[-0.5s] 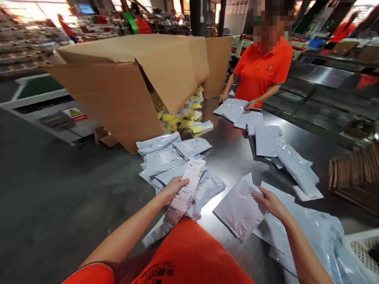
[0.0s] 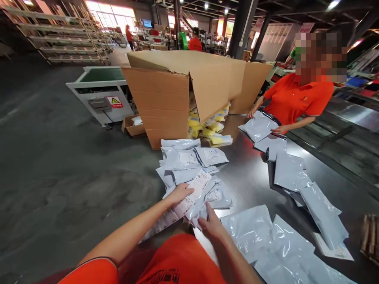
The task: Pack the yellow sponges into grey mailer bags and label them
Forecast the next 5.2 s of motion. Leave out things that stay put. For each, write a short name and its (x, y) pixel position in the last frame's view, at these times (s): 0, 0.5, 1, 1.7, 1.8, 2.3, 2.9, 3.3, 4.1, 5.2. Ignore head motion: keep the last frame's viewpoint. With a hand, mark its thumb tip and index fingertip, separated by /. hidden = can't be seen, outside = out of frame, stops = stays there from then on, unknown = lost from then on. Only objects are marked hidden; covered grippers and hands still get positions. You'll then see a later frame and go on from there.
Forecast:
strip of shipping labels: (189, 196) (187, 219) (187, 213) (212, 211) (220, 214) (210, 241) (212, 234) (218, 223) (212, 227) (265, 232)
grey mailer bag: (203, 211) (195, 200) hidden hidden hidden hidden hidden hidden hidden hidden
labelled grey mailer bag: (212, 156) (213, 156) (183, 158) (193, 158) stops
grey mailer bag: (249, 231) (249, 231) (249, 231) (246, 222) (264, 233) (264, 233) (264, 233) (250, 229) (249, 223) (225, 197)
grey mailer bag: (287, 248) (287, 248) (287, 248) (287, 248) (287, 248) (287, 248) (287, 248) (287, 248) (287, 248) (276, 215)
white shipping label: hidden hidden hidden hidden hidden hidden hidden hidden (247, 221) (225, 196)
left hand: (193, 191)/(190, 195) (192, 213)/(190, 218) (185, 206)/(190, 206) (212, 214)/(208, 220) (221, 221)/(217, 225) (219, 236)/(214, 241) (216, 223)/(223, 224) (210, 228)/(218, 226) (214, 228)/(221, 229) (269, 245)/(268, 246)
right hand: (202, 223)/(205, 205) (203, 165)/(201, 163) (161, 183)/(159, 173) (229, 230)/(229, 222) (237, 208)/(238, 197) (222, 219)/(220, 212) (235, 232)/(232, 217) (255, 219)/(259, 211) (252, 222)/(255, 222) (274, 219)/(285, 212)

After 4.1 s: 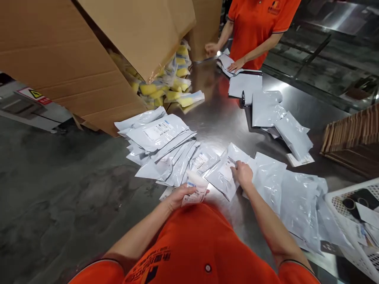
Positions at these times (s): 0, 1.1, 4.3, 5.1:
strip of shipping labels: (194, 189) (243, 173) (202, 200) (191, 212)
grey mailer bag: (228, 172) (203, 159) hidden hidden
grey mailer bag: (266, 183) (254, 155) (210, 166) hidden
grey mailer bag: hidden (294, 183) (294, 183) (203, 165)
white shipping label: (227, 170) (202, 157) hidden hidden
white shipping label: hidden (255, 152) (208, 165) hidden
left hand: (195, 190)/(205, 186) (246, 182)/(247, 183) (205, 187)/(199, 189) (192, 209)/(192, 208)
right hand: (234, 168)/(237, 167) (253, 158)/(262, 149) (224, 184)/(223, 178) (188, 183)/(185, 177)

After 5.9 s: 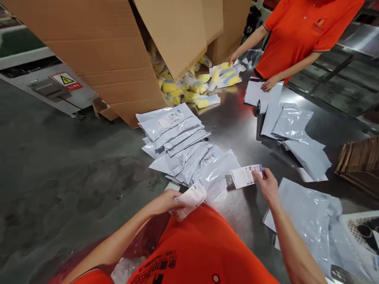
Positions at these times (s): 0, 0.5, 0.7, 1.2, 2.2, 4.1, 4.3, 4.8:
strip of shipping labels: (191, 200) (195, 195) (202, 188) (209, 190) (201, 186) (213, 176) (215, 178) (207, 180)
grey mailer bag: (218, 174) (218, 174) (222, 172) (232, 175) hidden hidden hidden hidden
grey mailer bag: (302, 217) (302, 217) (302, 217) (274, 193) (228, 177) hidden hidden hidden
grey mailer bag: hidden hidden hidden (322, 223) (262, 204) (248, 175) (248, 175) hidden
grey mailer bag: hidden hidden hidden hidden (311, 216) (270, 207) (289, 195) (241, 175)
white shipping label: (246, 176) (222, 172) (222, 173) (228, 175) hidden hidden hidden hidden
left hand: (187, 204)/(187, 206) (193, 198)/(195, 202) (202, 189)/(198, 196) (206, 194)/(202, 200) (206, 180)/(201, 184) (219, 170)/(218, 171) (218, 175)/(214, 178) (206, 184)/(204, 187)
right hand: (249, 172)/(250, 172) (218, 177)/(226, 164) (228, 176)/(231, 164) (288, 189)/(288, 188) (269, 207)/(275, 206) (282, 203)/(278, 205) (300, 189)/(295, 186) (253, 185)/(253, 194)

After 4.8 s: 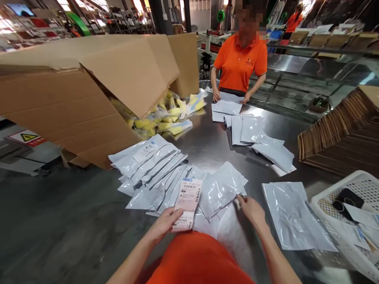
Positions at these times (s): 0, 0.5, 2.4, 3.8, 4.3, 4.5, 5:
strip of shipping labels: (187, 204) (198, 205) (143, 194) (171, 195) (182, 215) (190, 204) (173, 230)
grey mailer bag: (224, 188) (225, 185) (195, 178) (206, 191) hidden hidden hidden
grey mailer bag: (290, 215) (290, 215) (290, 215) (245, 181) (196, 188) stops
white shipping label: hidden hidden (195, 174) (207, 192) hidden hidden hidden
left hand: (185, 208)/(187, 213) (196, 210)/(196, 216) (138, 207)/(147, 204) (171, 202)/(173, 203) (177, 219)/(175, 225) unknown
right hand: (235, 195)/(239, 204) (214, 177)/(212, 172) (215, 174)/(214, 171) (244, 173)/(243, 173) (202, 193)/(201, 189) (192, 195)/(197, 192) (182, 219)/(187, 226)

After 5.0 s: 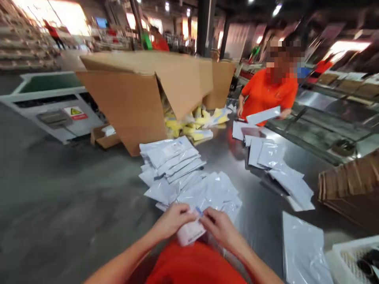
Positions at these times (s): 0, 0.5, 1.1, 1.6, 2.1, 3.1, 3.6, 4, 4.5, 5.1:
strip of shipping labels: (191, 229) (192, 236) (167, 213) (182, 200) (190, 202) (181, 214) (181, 229) (183, 230) (179, 224) (186, 196)
grey mailer bag: (216, 196) (216, 196) (216, 196) (210, 201) (214, 207) hidden hidden hidden hidden hidden
grey mailer bag: (304, 248) (304, 248) (304, 248) (304, 248) (291, 228) (197, 191) (197, 191) (197, 191) (197, 191) (204, 213)
left hand: (196, 220)/(187, 225) (188, 228)/(190, 228) (162, 220)/(166, 226) (180, 210)/(177, 218) (190, 210)/(182, 215) (177, 225)/(184, 210) (184, 218)/(176, 223) (184, 222)/(179, 227) (171, 230)/(170, 231) (180, 202)/(183, 208)
right hand: (201, 221)/(204, 229) (200, 222)/(200, 229) (216, 199)/(223, 183) (217, 197)/(220, 185) (299, 228)/(298, 237) (185, 204)/(189, 209) (187, 218)/(188, 222) (188, 222)/(190, 226) (215, 177)/(217, 179) (190, 211)/(191, 196)

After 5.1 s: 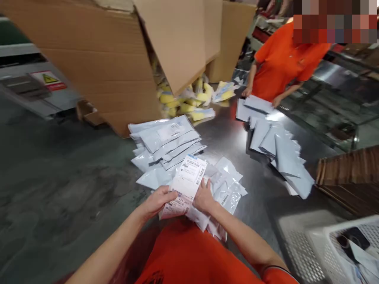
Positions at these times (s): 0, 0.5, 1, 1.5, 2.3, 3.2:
strip of shipping labels: (185, 185) (198, 179) (195, 182) (164, 192) (182, 212) (170, 193)
grey mailer bag: (259, 136) (264, 132) (274, 135) (210, 175) (212, 181) (212, 181)
white shipping label: hidden hidden hidden hidden (185, 207) (198, 165)
left hand: (178, 194)/(181, 197) (193, 186)/(192, 192) (193, 183)/(194, 190) (160, 202)/(167, 204) (176, 221)/(180, 185) (162, 205)/(164, 208)
right hand: (189, 196)/(190, 180) (255, 151)/(257, 143) (283, 137)/(280, 142) (190, 184)/(195, 184) (193, 198)/(194, 201) (200, 166)/(207, 151)

